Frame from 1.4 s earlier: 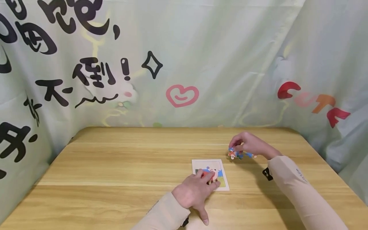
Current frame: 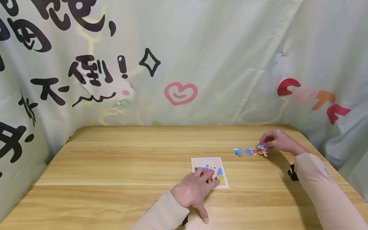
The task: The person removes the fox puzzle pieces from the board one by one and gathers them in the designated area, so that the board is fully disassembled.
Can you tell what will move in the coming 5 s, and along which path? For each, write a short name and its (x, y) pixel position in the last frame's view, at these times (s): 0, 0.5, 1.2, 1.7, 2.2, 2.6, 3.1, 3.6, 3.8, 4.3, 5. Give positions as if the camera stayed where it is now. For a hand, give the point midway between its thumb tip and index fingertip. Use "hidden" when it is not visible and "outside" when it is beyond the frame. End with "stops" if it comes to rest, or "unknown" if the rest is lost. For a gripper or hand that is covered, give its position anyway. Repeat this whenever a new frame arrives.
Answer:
left hand: (217, 204) (217, 204) (214, 204) (213, 204) (213, 203) (214, 202) (210, 187) (212, 189) (213, 193) (216, 196) (217, 200)
right hand: (266, 146) (267, 147) (262, 143) (244, 143) (229, 147) (220, 151) (216, 155) (209, 159) (207, 162) (205, 164) (205, 167)

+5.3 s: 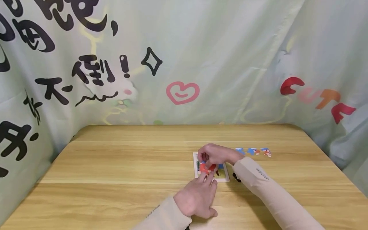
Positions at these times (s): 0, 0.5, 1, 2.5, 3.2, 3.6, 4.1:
red and dark green puzzle piece: (202, 166) (203, 164) (202, 159) (229, 157) (241, 161) (244, 163) (245, 163)
right hand: (207, 167) (209, 165) (208, 160) (233, 155) (246, 159) (249, 161) (250, 161)

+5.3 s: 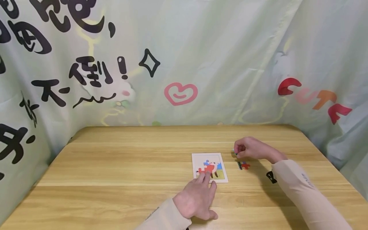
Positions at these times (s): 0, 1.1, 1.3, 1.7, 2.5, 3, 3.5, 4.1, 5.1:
red and blue puzzle piece: (209, 166) (209, 166) (209, 166) (208, 167) (208, 167) (208, 166) (208, 166) (210, 162) (217, 156)
right hand: (240, 157) (213, 162) (212, 163) (211, 167) (214, 167) (214, 167) (214, 166) (214, 165) (221, 152)

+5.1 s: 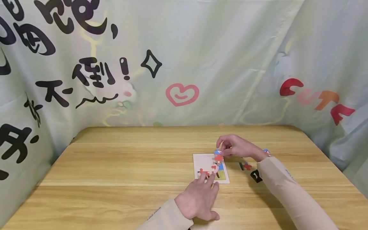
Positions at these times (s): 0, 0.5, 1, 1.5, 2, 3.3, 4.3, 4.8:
red and blue puzzle piece: (219, 157) (229, 156) (239, 156) (249, 161) (256, 164) (259, 167) hidden hidden
right hand: (222, 153) (232, 152) (243, 153) (254, 156) (262, 158) (261, 160) (221, 164) (218, 168)

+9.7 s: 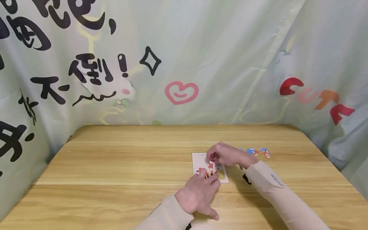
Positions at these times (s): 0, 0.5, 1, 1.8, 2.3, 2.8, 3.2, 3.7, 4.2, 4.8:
white, red and blue puzzle piece: (214, 165) (224, 157) (242, 155) (265, 160) (275, 164) stops
right hand: (215, 162) (226, 156) (244, 154) (268, 159) (279, 162) (278, 164) (275, 164) (273, 163) (273, 157) (248, 151)

